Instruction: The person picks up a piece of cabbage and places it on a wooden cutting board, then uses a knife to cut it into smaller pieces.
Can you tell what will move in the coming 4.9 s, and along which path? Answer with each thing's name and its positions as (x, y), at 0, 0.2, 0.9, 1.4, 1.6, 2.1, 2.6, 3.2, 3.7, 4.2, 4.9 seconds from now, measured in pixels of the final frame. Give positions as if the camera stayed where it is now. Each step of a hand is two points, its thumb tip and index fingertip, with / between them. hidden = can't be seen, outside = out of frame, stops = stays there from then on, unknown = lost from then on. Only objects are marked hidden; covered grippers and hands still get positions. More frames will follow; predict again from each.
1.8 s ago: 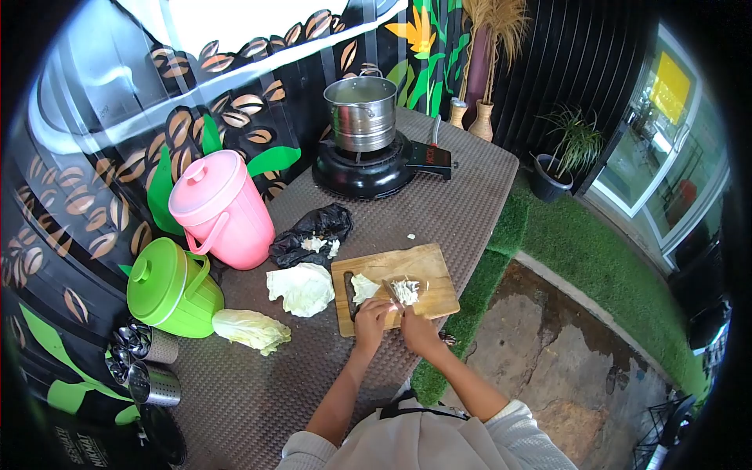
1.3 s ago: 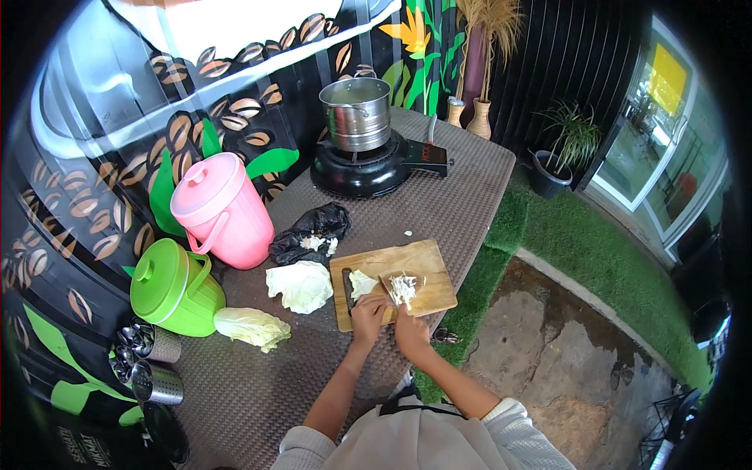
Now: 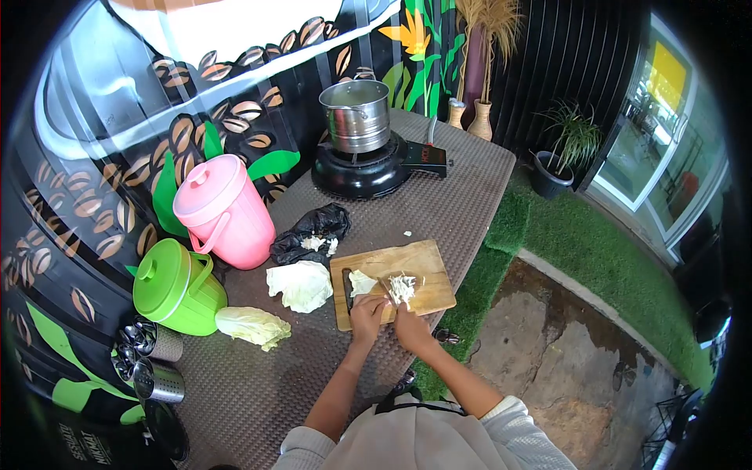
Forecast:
kitchen knife with black handle: (391, 296) (388, 292) (388, 299) (403, 290) (406, 297) (417, 300) (429, 302) (434, 307) (429, 297) (426, 293) (434, 291)
left hand: (386, 305)/(384, 300) (386, 304)/(385, 300) (385, 303)/(383, 299) (391, 303)/(389, 297) (387, 299)/(381, 289) (415, 295)/(389, 266) (398, 279)/(392, 278) (392, 300)/(407, 282) (400, 303)/(410, 287) (404, 295)/(408, 288) (408, 284)/(404, 278)
right hand: (400, 320)/(402, 311) (400, 317)/(404, 309) (398, 320)/(403, 314) (417, 310)/(425, 309) (423, 312)/(433, 308) (435, 317)/(440, 305) (441, 319)/(451, 314) (438, 317)/(445, 317) (440, 313)/(445, 314) (439, 312)/(443, 316) (446, 311)/(446, 317)

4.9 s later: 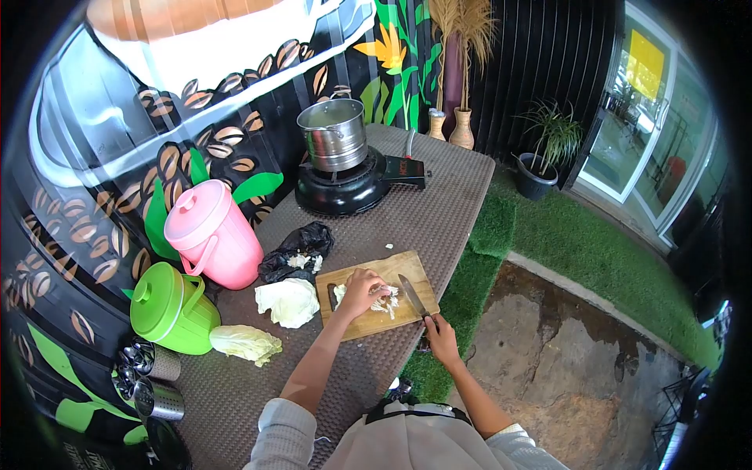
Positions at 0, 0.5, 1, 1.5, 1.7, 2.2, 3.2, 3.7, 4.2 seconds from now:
kitchen knife with black handle: (415, 300) (424, 300) (415, 293) (410, 291) (412, 285) (407, 287) stops
shredded white cabbage piece: (385, 300) (397, 295) (397, 296) (401, 295) (406, 293) (402, 294) stops
left hand: (389, 294)/(385, 289) (405, 296)/(401, 289) (402, 296)/(399, 289) stops
right hand: (428, 319)/(429, 324) (432, 319)/(437, 319) (423, 315)/(430, 314) (416, 310)/(424, 306) (419, 301)/(428, 299) (415, 308)/(421, 302) (408, 311)/(416, 302) (409, 312)/(416, 303) (406, 317)/(416, 312)

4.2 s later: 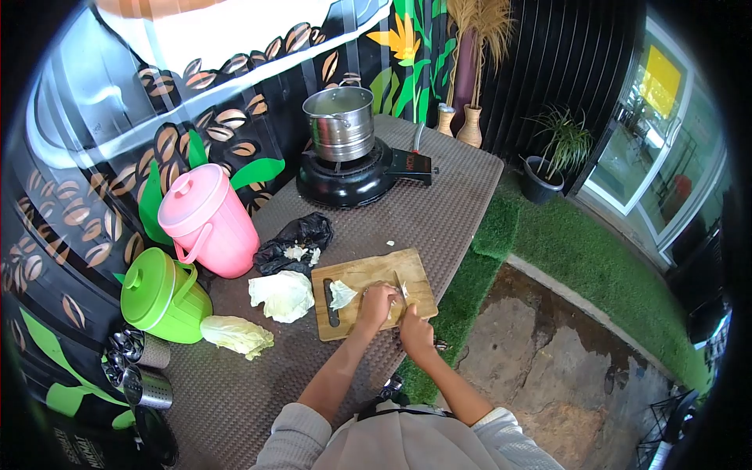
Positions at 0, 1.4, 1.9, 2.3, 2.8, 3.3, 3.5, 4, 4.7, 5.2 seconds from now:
left hand: (396, 296)/(398, 293) (392, 290)/(390, 287) (392, 291)/(388, 288) (393, 290)/(388, 285) (392, 290)/(390, 284) (391, 314)/(391, 294) (391, 305)/(386, 285) (393, 300)/(389, 287) (389, 297)/(387, 295) (388, 296)/(387, 297)

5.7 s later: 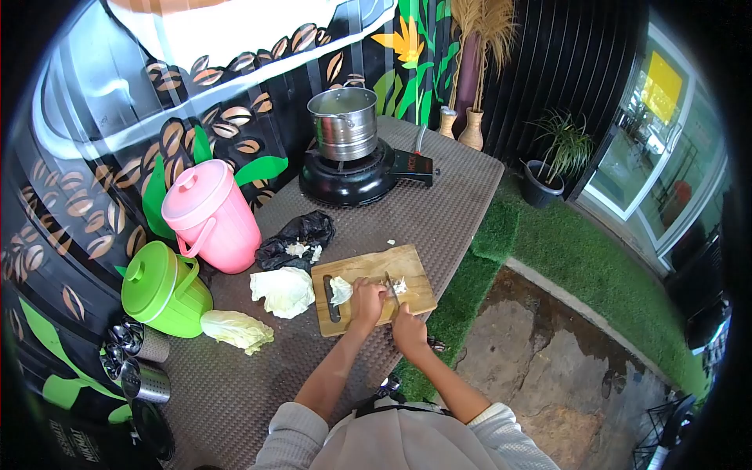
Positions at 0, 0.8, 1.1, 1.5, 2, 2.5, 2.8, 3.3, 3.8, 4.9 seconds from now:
right hand: (397, 318)/(406, 315) (393, 317)/(402, 314) (393, 310)/(404, 303) (392, 311)/(402, 306) (392, 316)/(402, 311) (393, 314)/(402, 308) (392, 307)/(401, 302) (393, 310)/(400, 301) (392, 317)/(399, 309) (389, 309)/(400, 299)

